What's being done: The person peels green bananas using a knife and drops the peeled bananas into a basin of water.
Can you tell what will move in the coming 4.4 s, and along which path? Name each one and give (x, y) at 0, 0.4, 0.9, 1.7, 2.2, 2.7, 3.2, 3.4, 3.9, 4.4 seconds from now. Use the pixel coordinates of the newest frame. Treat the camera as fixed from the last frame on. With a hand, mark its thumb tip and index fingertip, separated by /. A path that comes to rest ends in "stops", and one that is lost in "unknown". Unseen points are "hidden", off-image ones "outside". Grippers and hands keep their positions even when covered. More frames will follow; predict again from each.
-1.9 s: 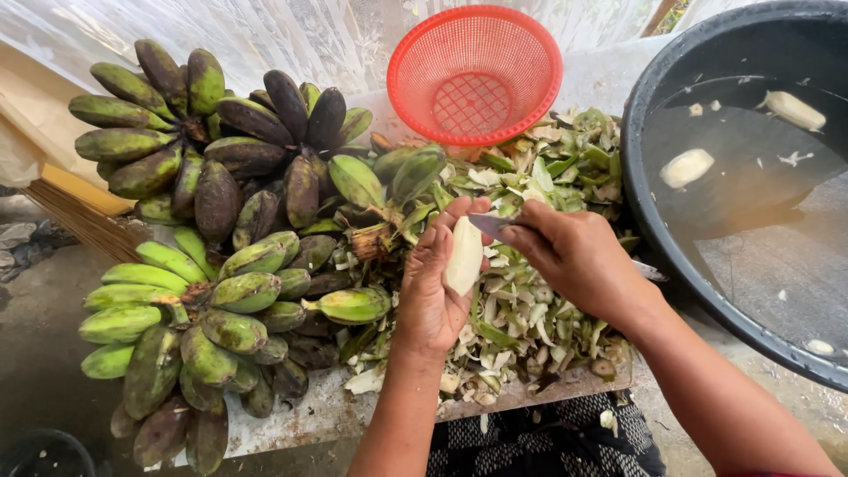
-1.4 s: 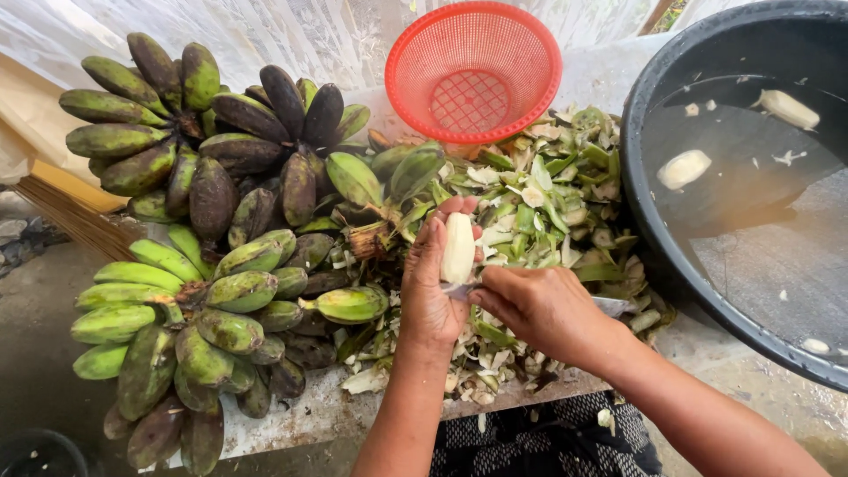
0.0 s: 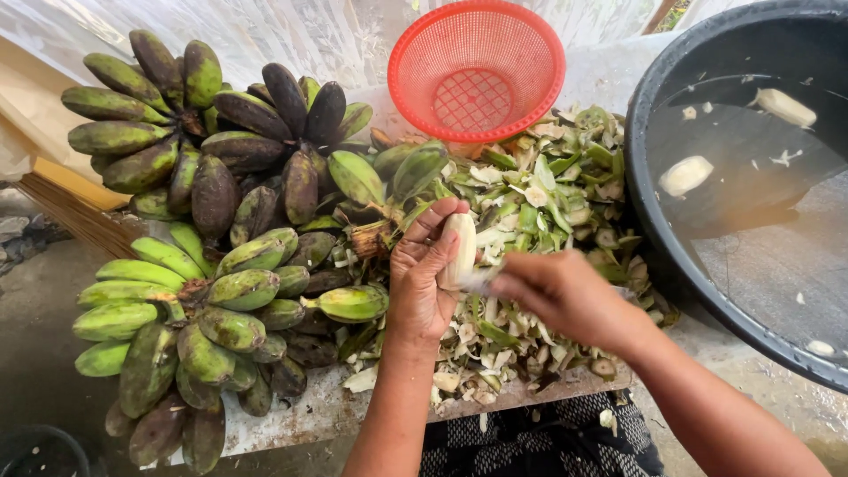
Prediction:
kitchen knife: (484, 281) (480, 271) (495, 231) (607, 302) (540, 277) (491, 264) (511, 264) (519, 240) (568, 212) (509, 274)
peeled banana: (458, 250) (450, 253) (461, 260) (731, 189) (781, 155) stops
single short banana: (350, 302) (350, 302) (350, 302) (350, 302) (367, 296) (455, 265) (493, 251) (503, 251) (408, 243) (446, 232)
left hand: (453, 233)/(451, 204) (447, 232)/(445, 210) (451, 234)/(453, 213) (730, 131)/(741, 94) (345, 313)/(370, 271) (474, 282)/(471, 226) (489, 271)/(487, 220) (491, 264)/(509, 233) (423, 268)/(405, 234) (420, 232)/(432, 211)
right hand: (492, 285)/(504, 289) (488, 276)/(511, 276) (497, 241)/(529, 247) (633, 223)/(601, 206) (555, 247)/(511, 233) (511, 300)/(499, 257) (523, 293)/(520, 286) (532, 269)/(515, 245) (565, 211)/(545, 204) (517, 301)/(525, 220)

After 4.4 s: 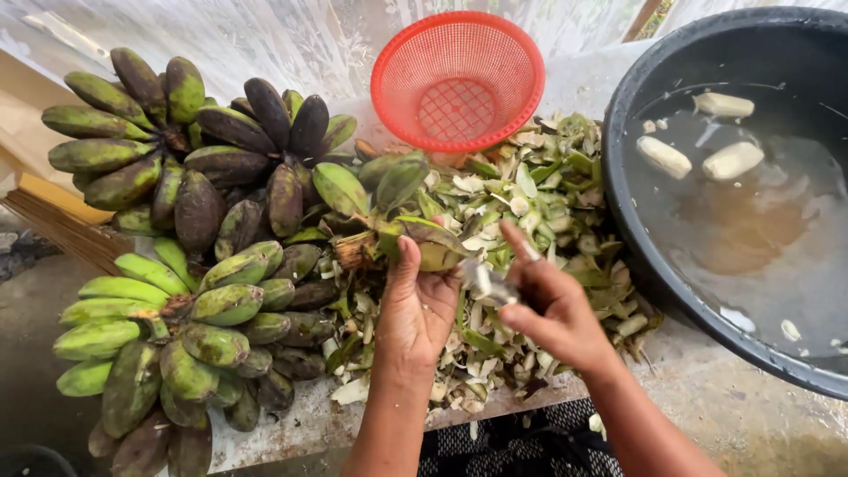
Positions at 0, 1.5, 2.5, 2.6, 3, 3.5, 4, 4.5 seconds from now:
kitchen knife: (493, 285) (537, 206) (479, 299) (476, 300) (481, 286) (479, 265) (484, 259) (527, 247)
single short banana: (427, 245) (445, 267) (445, 253) (445, 253) (444, 257) (458, 242) (461, 243) (452, 245)
left hand: (402, 245)/(416, 223) (419, 257)/(442, 230) (415, 229)/(446, 221) (417, 231)/(447, 221) (414, 237)/(437, 221) (444, 247)/(453, 209) (466, 254)/(455, 214) (428, 243)/(433, 205)
right hand: (500, 312)/(508, 231) (546, 213)/(575, 147) (482, 324)/(470, 238) (482, 323)/(468, 243) (477, 306)/(467, 250) (488, 286)/(479, 218) (489, 270)/(479, 221) (522, 238)/(520, 180)

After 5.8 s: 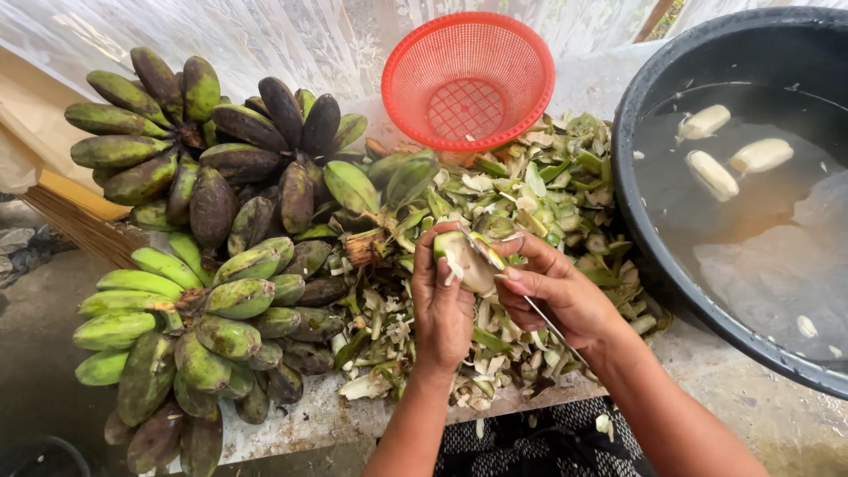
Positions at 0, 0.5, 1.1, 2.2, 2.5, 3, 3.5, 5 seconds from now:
kitchen knife: (501, 269) (538, 201) (477, 289) (525, 285) (533, 214) (484, 288) (513, 313) (507, 275)
single short banana: (464, 260) (441, 253) (448, 247) (448, 264) (447, 252) (449, 245) (458, 254) (472, 264)
left hand: (445, 264)/(453, 230) (405, 244)/(428, 211) (420, 243)/(433, 210) (416, 264)/(423, 226) (415, 246)/(428, 214) (418, 243)/(425, 209) (436, 249)/(440, 211) (467, 268)/(466, 232)
right hand: (512, 274)/(496, 256) (548, 235)/(549, 186) (478, 315)/(474, 247) (523, 256)/(512, 257) (533, 242)/(544, 193) (485, 312)/(480, 254) (500, 292)/(485, 254) (514, 277)/(487, 250)

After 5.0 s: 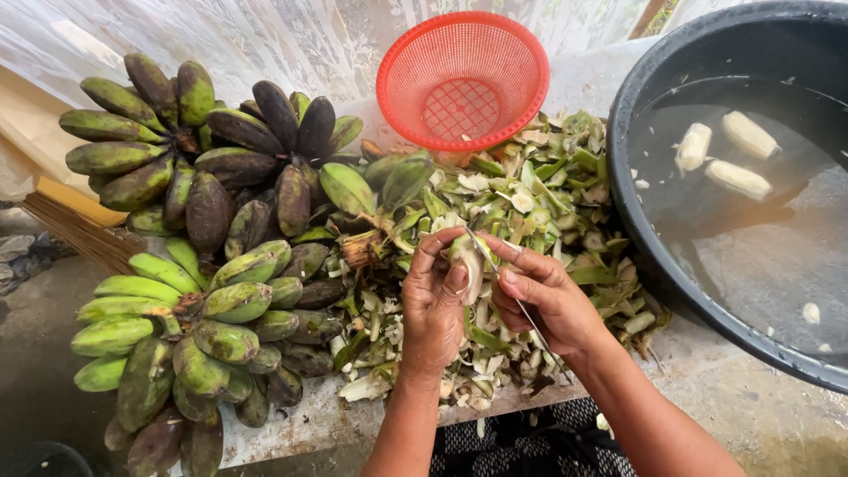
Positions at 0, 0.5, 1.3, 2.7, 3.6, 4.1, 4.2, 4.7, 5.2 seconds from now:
kitchen knife: (502, 276) (508, 269) (523, 256) (491, 272) (574, 257) (486, 286) (486, 285) (490, 270) (510, 246)
single short banana: (466, 265) (464, 263) (484, 247) (473, 255) (437, 244) (453, 242) (454, 243) (464, 255) (457, 250)
left hand: (461, 269)/(459, 233) (437, 259)/(452, 225) (494, 262)/(481, 214) (470, 269)/(467, 224) (416, 253)/(415, 209) (435, 241)/(445, 213) (436, 242)/(448, 213) (445, 258)/(451, 216) (430, 245)/(441, 206)
right hand: (509, 277)/(482, 250) (515, 265)/(496, 244) (535, 252)/(511, 231) (501, 296)/(491, 260) (555, 226)/(546, 201) (492, 310)/(485, 242) (493, 310)/(483, 249) (513, 276)/(504, 248) (520, 272)/(516, 231)

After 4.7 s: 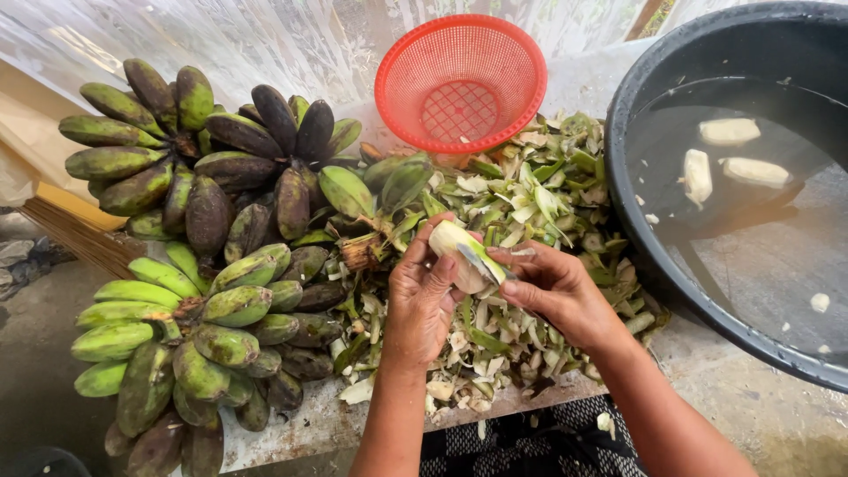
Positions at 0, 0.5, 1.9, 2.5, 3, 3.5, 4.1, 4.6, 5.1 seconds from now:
kitchen knife: (490, 272) (510, 247) (495, 282) (490, 285) (505, 292) (559, 241) (479, 274) (526, 255) (558, 204)
single short banana: (464, 257) (457, 252) (464, 254) (463, 256) (462, 262) (443, 266) (471, 261) (475, 264) (420, 242)
left hand: (445, 260)/(450, 218) (430, 247)/(440, 209) (451, 267)/(443, 224) (458, 277)/(441, 229) (467, 280)/(448, 236) (427, 277)/(427, 235) (470, 281)/(458, 242) (475, 279)/(468, 242) (394, 253)/(397, 217)
right hand: (513, 278)/(504, 250) (520, 273)/(516, 233) (503, 309)/(494, 251) (498, 310)/(486, 251) (506, 290)/(487, 256) (559, 228)/(537, 200) (492, 297)/(478, 255) (536, 250)/(506, 234) (559, 222)/(572, 170)

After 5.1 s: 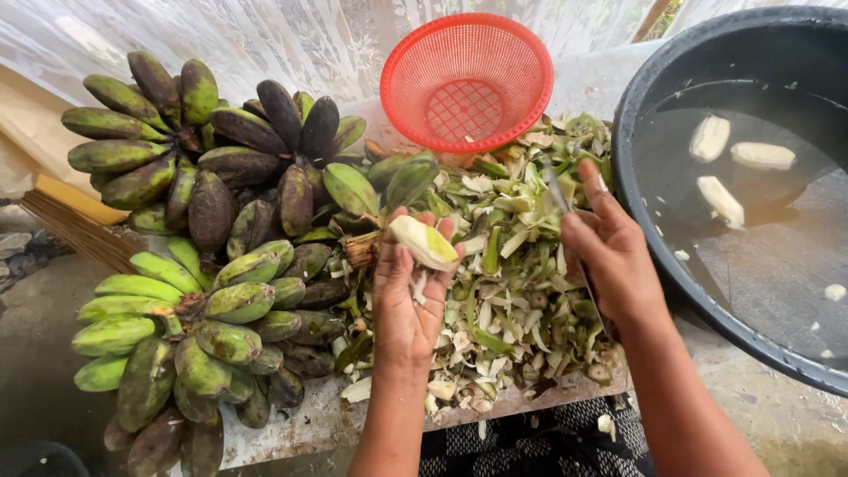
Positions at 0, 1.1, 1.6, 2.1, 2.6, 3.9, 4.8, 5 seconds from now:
kitchen knife: (563, 207) (488, 276) (550, 280) (495, 285) (523, 249) (538, 264) (502, 279) (540, 276)
single short banana: (425, 242) (452, 253) (452, 253) (466, 256) (473, 279) (474, 269) (478, 289) (492, 290)
left hand: (399, 253)/(402, 218) (443, 266)/(432, 230) (433, 262)/(431, 220) (441, 257)/(459, 224) (446, 267)/(472, 240) (490, 289)/(472, 229) (506, 315)/(484, 286) (504, 325)/(487, 281)
right hand: (565, 225)/(577, 173) (494, 296)/(483, 252) (540, 245)/(527, 244) (505, 308)/(499, 235) (521, 285)/(506, 229) (552, 267)/(518, 230) (520, 295)/(497, 259) (543, 266)/(519, 226)

